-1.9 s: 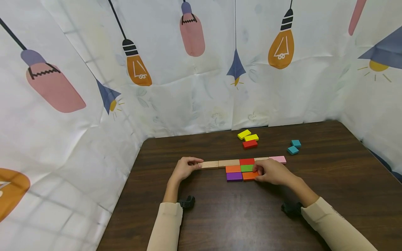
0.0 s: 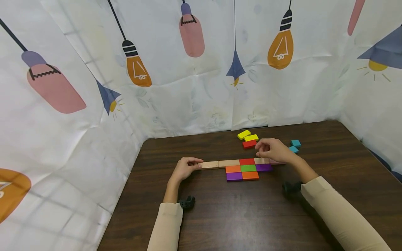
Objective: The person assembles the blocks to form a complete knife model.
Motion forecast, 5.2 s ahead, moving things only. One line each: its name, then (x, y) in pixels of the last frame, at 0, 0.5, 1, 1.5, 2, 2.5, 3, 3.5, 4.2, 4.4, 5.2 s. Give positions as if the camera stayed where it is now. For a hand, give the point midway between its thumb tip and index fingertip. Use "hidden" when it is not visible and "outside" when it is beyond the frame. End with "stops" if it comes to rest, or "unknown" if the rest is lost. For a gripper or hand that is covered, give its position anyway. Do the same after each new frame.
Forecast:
red rectangular block: (249, 144) (249, 144) (250, 145) (250, 145) (251, 146) (254, 149) (263, 160) (267, 170) (268, 175) stops
right hand: (252, 154) (251, 144) (250, 144) (250, 146) (251, 147) (254, 151) (264, 163) (268, 172) (270, 177) stops

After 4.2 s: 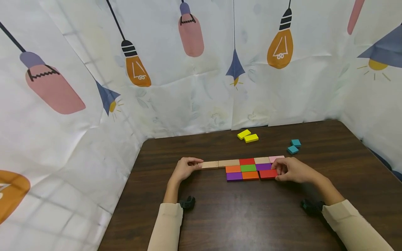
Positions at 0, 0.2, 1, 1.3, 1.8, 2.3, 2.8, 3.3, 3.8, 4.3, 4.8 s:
right hand: (270, 177) (270, 177) (271, 176) (270, 176) (268, 177) (268, 176) (268, 176) (263, 162) (254, 140) (253, 136) (251, 137)

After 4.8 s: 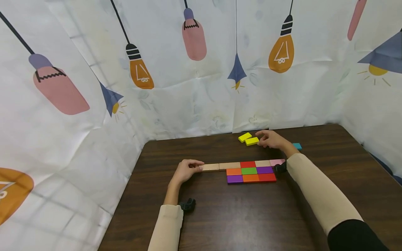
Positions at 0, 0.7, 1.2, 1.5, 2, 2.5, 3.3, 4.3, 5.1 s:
yellow rectangular block: (252, 142) (252, 142) (253, 143) (254, 144) (256, 146) (263, 157) (258, 177) (243, 186) (241, 188)

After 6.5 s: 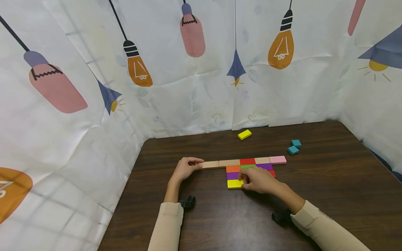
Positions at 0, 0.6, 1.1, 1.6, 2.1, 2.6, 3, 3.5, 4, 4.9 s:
yellow rectangular block: (245, 135) (245, 135) (245, 135) (245, 135) (245, 135) (244, 135) (244, 136) (244, 138) (245, 138) (255, 153)
right hand: (236, 186) (237, 181) (250, 148) (246, 137) (245, 132) (243, 133) (242, 135) (243, 138) (243, 138) (255, 155)

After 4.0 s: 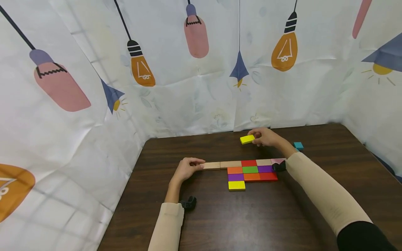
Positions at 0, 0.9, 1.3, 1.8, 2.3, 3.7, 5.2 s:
yellow rectangular block: (247, 139) (258, 155) (260, 167) (257, 178) (256, 184) stops
right hand: (245, 139) (257, 157) (259, 169) (255, 178) (254, 185) (253, 187) (281, 148)

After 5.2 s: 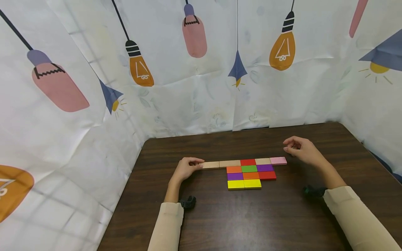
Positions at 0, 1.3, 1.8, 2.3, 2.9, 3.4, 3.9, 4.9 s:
small teal square block: hidden (293, 151) (293, 153) (294, 158) (285, 167) (280, 169) (279, 169) (277, 168)
right hand: (280, 147) (291, 152) (291, 153) (292, 160) (282, 168) (278, 171) (277, 170) (275, 169)

